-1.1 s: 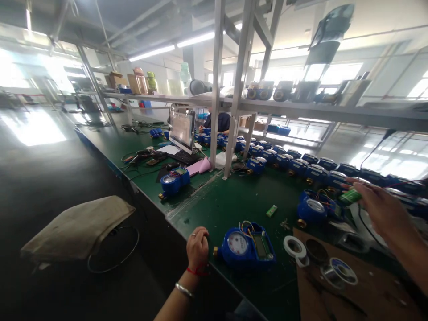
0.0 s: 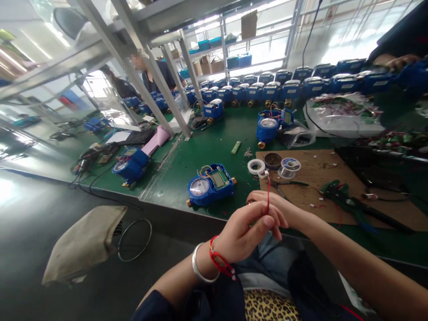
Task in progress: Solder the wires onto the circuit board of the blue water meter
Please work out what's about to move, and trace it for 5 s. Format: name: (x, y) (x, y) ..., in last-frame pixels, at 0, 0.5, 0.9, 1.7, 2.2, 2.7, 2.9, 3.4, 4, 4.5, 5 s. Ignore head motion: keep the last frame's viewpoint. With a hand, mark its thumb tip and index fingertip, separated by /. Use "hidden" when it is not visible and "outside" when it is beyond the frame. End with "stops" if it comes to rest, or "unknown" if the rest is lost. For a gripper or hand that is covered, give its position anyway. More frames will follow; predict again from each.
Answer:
green battery with red and black wires: (267, 203) (266, 186) (268, 185) (262, 193) (262, 191) (260, 192) (259, 192) (262, 194) (262, 194) (261, 193) (263, 195)
small dark-handled cutting pliers: (289, 185) (289, 185) (289, 185) (289, 185) (292, 189) (278, 199) (278, 197) (281, 195) (290, 188) (300, 183) (300, 183)
green and black wire stripper: (348, 202) (348, 202) (348, 202) (348, 202) (348, 202) (348, 202) (348, 202) (348, 202) (348, 202) (348, 202) (367, 200)
left hand: (275, 218)/(280, 231) (261, 196)/(267, 198) (265, 191)/(269, 192) (264, 197)/(266, 196) (262, 192)/(264, 196) (263, 193)/(264, 197) (262, 193)/(262, 196) (265, 195)/(267, 198) (266, 194)/(266, 199) (262, 194)/(262, 197) (263, 196)/(265, 200)
right hand: (253, 213)/(249, 211) (273, 174)/(262, 169) (271, 178)/(265, 177) (286, 198)/(287, 183) (299, 206)/(285, 192) (281, 213)/(271, 203) (278, 212)/(269, 204) (274, 207)/(270, 207) (285, 201)/(284, 193) (343, 209)/(355, 195) (364, 213)/(346, 201)

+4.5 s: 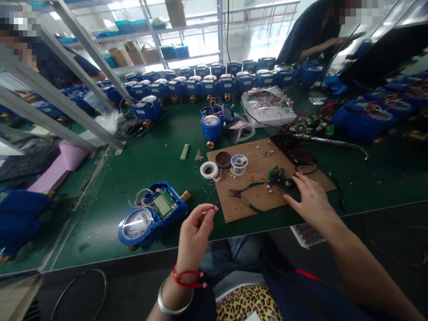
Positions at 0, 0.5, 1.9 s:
green battery with red and black wires: (213, 208) (216, 210) (204, 214)
green and black wire stripper: (286, 183) (298, 185) (249, 224)
left hand: (214, 211)/(216, 211) (216, 213)/(220, 214) (214, 224)/(220, 215)
right hand: (284, 193)/(289, 177) (298, 199)/(285, 189) (252, 237)/(246, 251)

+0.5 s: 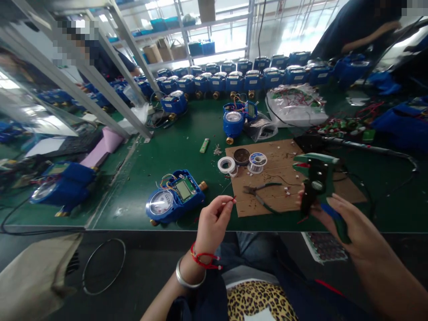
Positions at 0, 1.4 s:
green battery with red and black wires: (232, 202) (220, 203)
green and black wire stripper: (321, 189) (264, 219)
left hand: (232, 204)/(235, 206) (228, 214)/(235, 207)
right hand: (320, 203)/(305, 192) (266, 231)/(258, 243)

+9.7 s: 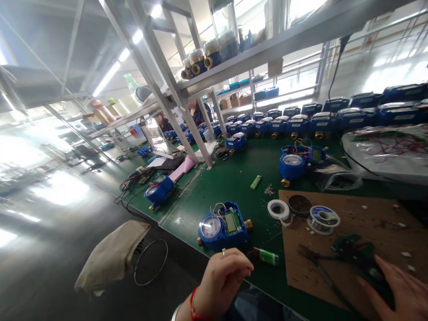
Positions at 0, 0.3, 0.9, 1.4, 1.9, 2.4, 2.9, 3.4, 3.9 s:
green battery with red and black wires: (266, 257) (277, 273) (236, 312) (239, 309) (223, 287) (243, 295) (279, 281) (262, 241) (262, 231)
thin strand of solder wire: (266, 226) (266, 226) (256, 250) (263, 263) (270, 240) (331, 248) (332, 246) hidden hidden
left hand: (245, 271)/(255, 277) (227, 290)/(237, 304) (187, 290)/(191, 306) (201, 271)/(201, 284) (195, 263)/(198, 274) (219, 259)/(222, 271) (228, 226)/(235, 235) (283, 256)/(289, 259) (295, 255)/(298, 254)

